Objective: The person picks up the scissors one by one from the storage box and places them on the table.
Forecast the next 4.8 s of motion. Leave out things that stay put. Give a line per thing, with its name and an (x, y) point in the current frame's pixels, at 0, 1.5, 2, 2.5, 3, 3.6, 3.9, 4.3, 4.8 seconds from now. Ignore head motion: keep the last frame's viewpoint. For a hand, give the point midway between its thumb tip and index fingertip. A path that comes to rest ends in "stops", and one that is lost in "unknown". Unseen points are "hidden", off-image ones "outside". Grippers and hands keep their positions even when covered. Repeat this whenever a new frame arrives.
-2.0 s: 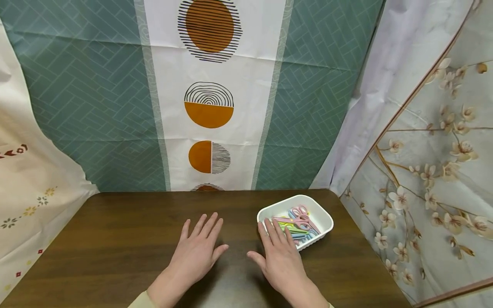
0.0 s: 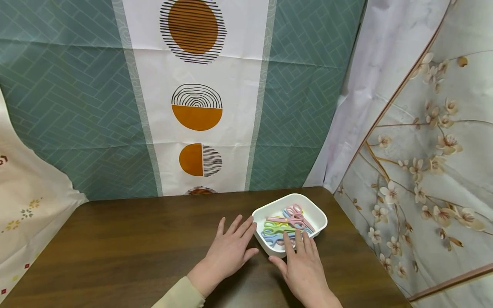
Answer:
white plastic storage box: (290, 223) (274, 222) (267, 222) (260, 222) (252, 224) (246, 223) (243, 223) (236, 223) (230, 223)
left hand: (254, 238) (246, 245) (243, 250) (238, 254) (234, 255) (231, 257) (228, 257) (224, 258) (220, 258)
right hand: (275, 246) (272, 245) (268, 244) (264, 248) (258, 243) (260, 241) (255, 243) (249, 242) (244, 241)

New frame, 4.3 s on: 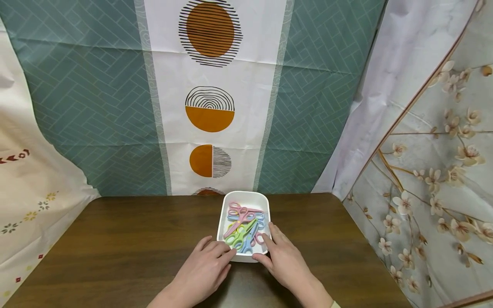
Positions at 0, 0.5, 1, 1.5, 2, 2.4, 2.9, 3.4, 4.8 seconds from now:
light green scissors: (241, 233) (241, 233) (241, 233) (241, 233) (241, 233) (241, 233) (241, 233) (241, 233) (251, 229)
left hand: (231, 260) (227, 260) (225, 261) (226, 261) (229, 260) (231, 251) (233, 243) stops
right hand: (257, 246) (252, 244) (249, 248) (250, 255) stops

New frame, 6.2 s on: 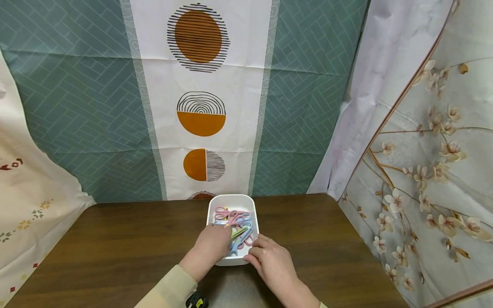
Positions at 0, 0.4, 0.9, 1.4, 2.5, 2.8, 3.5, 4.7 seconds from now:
light green scissors: (237, 234) (237, 235) (236, 236) (237, 236) (234, 221) (226, 218) (205, 222) (179, 232)
left hand: (225, 242) (227, 244) (225, 246) (228, 247) (225, 232) (217, 231) (197, 235) (173, 244)

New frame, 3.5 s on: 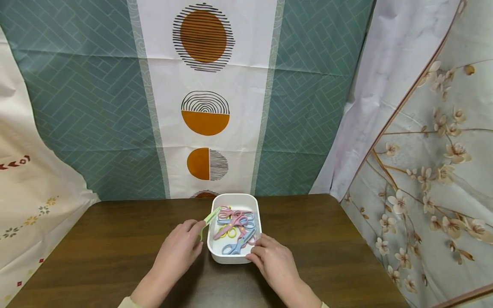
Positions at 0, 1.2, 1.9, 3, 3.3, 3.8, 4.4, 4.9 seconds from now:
light green scissors: (208, 221) (182, 230) (176, 234) (174, 235) (173, 236) (173, 236) (170, 235) (163, 230)
left hand: (200, 234) (176, 242) (172, 247) (174, 259) (174, 262) (175, 262) (174, 259) (168, 251)

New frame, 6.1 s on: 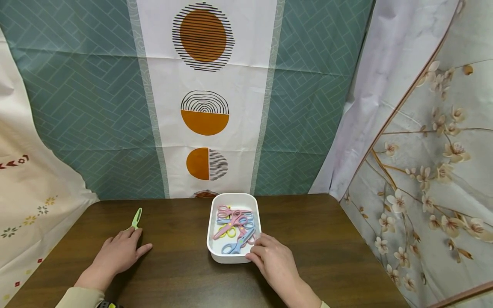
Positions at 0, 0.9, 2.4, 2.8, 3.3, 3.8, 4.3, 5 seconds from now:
light green scissors: (135, 222) (114, 219) (99, 218) stops
left hand: (143, 238) (123, 234) (108, 232) (107, 232) (109, 229) (110, 226) (119, 223) (147, 226)

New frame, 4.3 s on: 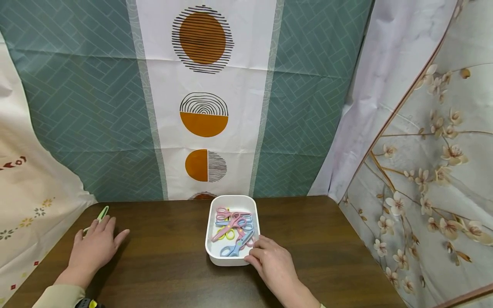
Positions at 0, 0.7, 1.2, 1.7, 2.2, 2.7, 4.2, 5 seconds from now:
left hand: (117, 225) (145, 228) (162, 228) (180, 230) (200, 233) (215, 234) (231, 232) (227, 230)

